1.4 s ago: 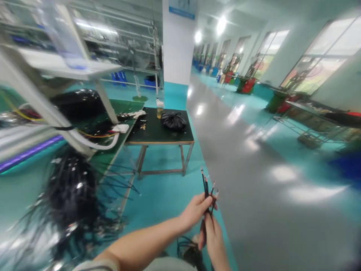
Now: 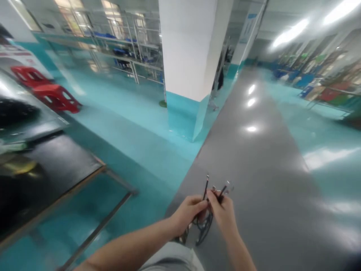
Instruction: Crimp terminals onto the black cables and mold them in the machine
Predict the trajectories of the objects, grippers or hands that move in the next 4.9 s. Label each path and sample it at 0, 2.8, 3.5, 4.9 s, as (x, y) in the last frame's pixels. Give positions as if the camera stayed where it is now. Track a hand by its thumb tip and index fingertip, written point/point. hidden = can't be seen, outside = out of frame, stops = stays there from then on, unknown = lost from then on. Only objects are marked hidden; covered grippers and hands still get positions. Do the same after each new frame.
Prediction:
small bunch of black cables with metal terminals: (209, 211) (245, 62) (235, 67) (203, 60)
left hand: (209, 202)/(206, 214) (246, 50)/(247, 52) (235, 63)/(234, 63) (204, 58)/(203, 59)

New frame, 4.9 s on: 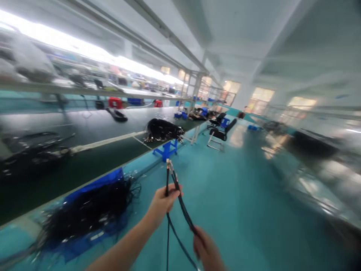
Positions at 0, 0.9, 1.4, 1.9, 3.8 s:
small bunch of black cables with metal terminals: (182, 207) (198, 128) (185, 109) (177, 106) hidden
left hand: (179, 191)/(180, 188) (187, 117)/(187, 119) (174, 103)/(175, 103) (172, 106)/(174, 105) (227, 177)/(225, 181)

